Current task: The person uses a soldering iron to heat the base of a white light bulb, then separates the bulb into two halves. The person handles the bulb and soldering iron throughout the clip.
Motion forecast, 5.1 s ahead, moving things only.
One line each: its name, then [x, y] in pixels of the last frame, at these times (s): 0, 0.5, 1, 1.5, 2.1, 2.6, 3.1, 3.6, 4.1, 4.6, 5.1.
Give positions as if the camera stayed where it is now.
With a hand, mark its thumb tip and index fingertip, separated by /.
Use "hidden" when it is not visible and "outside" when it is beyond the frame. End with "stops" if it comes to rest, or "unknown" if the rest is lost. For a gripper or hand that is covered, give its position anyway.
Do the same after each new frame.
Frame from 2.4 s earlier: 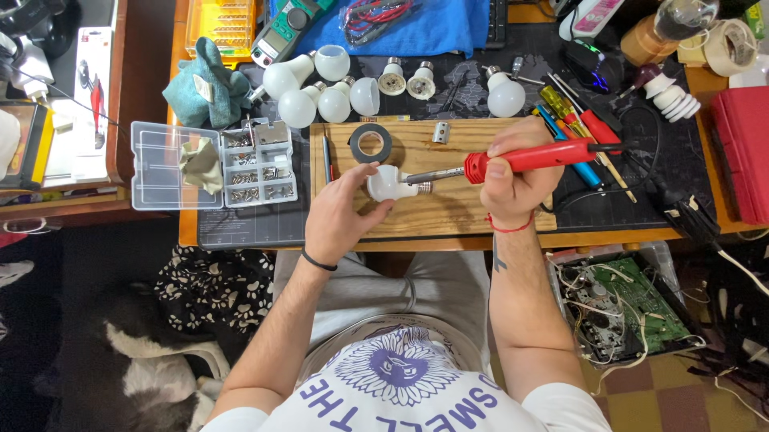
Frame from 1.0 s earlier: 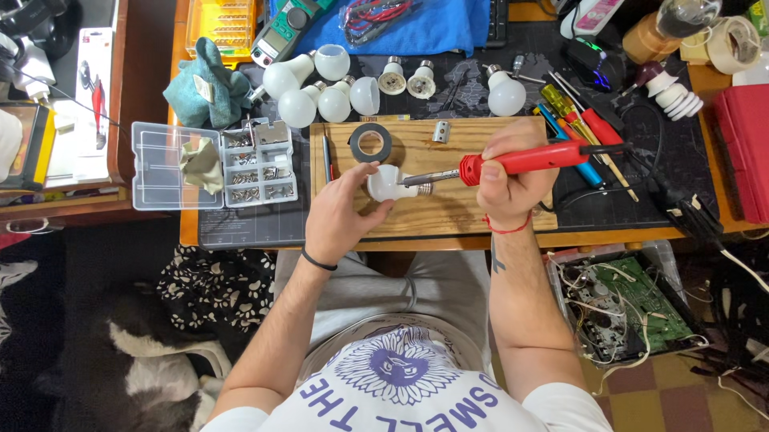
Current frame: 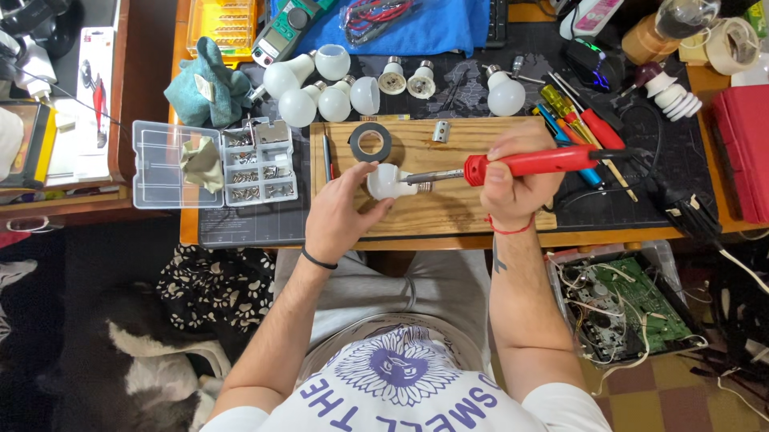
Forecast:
red soldering iron: [514, 166] [507, 164] [503, 162] [512, 161] [507, 161] [499, 164] stops
right hand: [493, 166]/[495, 159] [486, 165]/[487, 157] [480, 163]/[482, 157] [491, 160]/[492, 154] [485, 161]/[487, 154] [473, 164]/[474, 157] stops

